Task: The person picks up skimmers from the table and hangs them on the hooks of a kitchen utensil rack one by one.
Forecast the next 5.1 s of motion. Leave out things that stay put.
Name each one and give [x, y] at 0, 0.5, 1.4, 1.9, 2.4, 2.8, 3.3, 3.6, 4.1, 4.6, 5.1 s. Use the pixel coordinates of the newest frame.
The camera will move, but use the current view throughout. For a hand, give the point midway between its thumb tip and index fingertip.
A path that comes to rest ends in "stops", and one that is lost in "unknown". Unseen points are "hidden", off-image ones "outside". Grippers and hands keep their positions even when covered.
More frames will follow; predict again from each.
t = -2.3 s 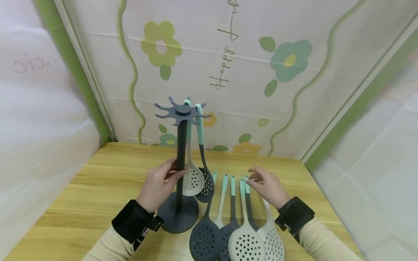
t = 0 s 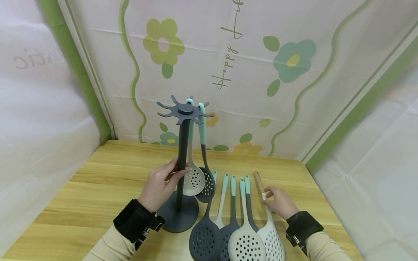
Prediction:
white skimmer with wooden handle: [270, 223] [270, 223] [270, 221] [270, 220] [270, 221] [270, 221] [271, 220] [272, 219] [276, 217] stops
right hand: [265, 199] [266, 199] [264, 205] [264, 207] [265, 206] [265, 206] [266, 203] [268, 200] [271, 197] [271, 194] [270, 192]

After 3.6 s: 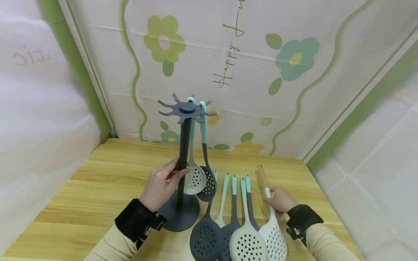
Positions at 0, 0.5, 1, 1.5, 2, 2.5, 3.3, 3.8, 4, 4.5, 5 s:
white skimmer with wooden handle: [273, 218] [277, 217] [278, 215] [279, 214] [279, 210] [280, 205] [277, 193] [274, 190] [271, 189] [265, 184] [262, 181]
right hand: [269, 200] [272, 196] [272, 193] [271, 192] [270, 188] [269, 182] [266, 173] [264, 171] [262, 170] [257, 166] [257, 164]

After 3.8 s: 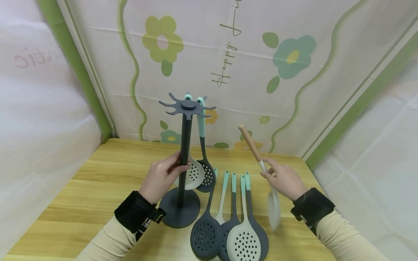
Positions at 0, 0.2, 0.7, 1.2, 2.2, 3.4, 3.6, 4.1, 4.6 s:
white skimmer with wooden handle: [272, 186] [269, 185] [263, 181] [260, 178] [253, 173] [241, 168] [239, 168] [236, 168] [232, 168]
right hand: [262, 168] [260, 167] [255, 163] [255, 161] [248, 159] [236, 156] [234, 156] [230, 157] [227, 156]

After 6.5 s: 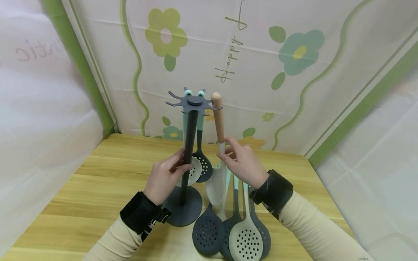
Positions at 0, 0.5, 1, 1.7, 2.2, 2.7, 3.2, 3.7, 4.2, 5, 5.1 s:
white skimmer with wooden handle: [223, 160] [219, 155] [218, 155] [220, 151] stops
right hand: [218, 149] [216, 147] [218, 154] [227, 160] [237, 168] [242, 173] [246, 177] [250, 181] [253, 185] [254, 192] [254, 193]

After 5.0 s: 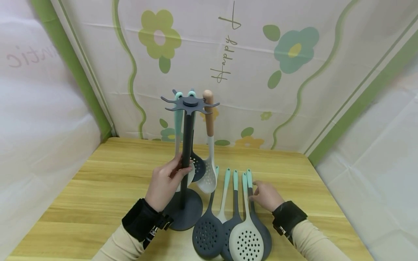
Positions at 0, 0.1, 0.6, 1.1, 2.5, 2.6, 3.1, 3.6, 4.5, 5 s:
dark gray skimmer with mint handle: [252, 206] [252, 206] [252, 206] [252, 206] [254, 201] [254, 200] [256, 195] [261, 189] [265, 184] [264, 181]
right hand: [253, 193] [252, 194] [252, 196] [251, 201] [253, 197] [253, 197] [256, 191] [261, 186] [265, 180] [263, 177]

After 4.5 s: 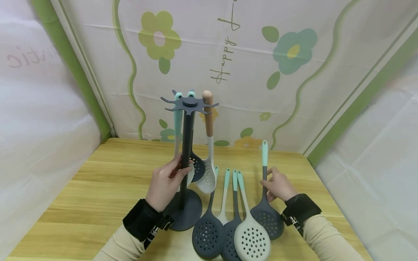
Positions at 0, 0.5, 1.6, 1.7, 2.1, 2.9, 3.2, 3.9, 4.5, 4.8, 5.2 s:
dark gray skimmer with mint handle: [265, 184] [263, 181] [261, 179] [260, 179] [259, 178] [253, 175] [252, 175] [248, 174] [243, 173] [241, 173] [238, 172]
right hand: [265, 180] [263, 177] [259, 175] [259, 175] [257, 173] [250, 171] [249, 171] [245, 171] [240, 171] [239, 170] [236, 170]

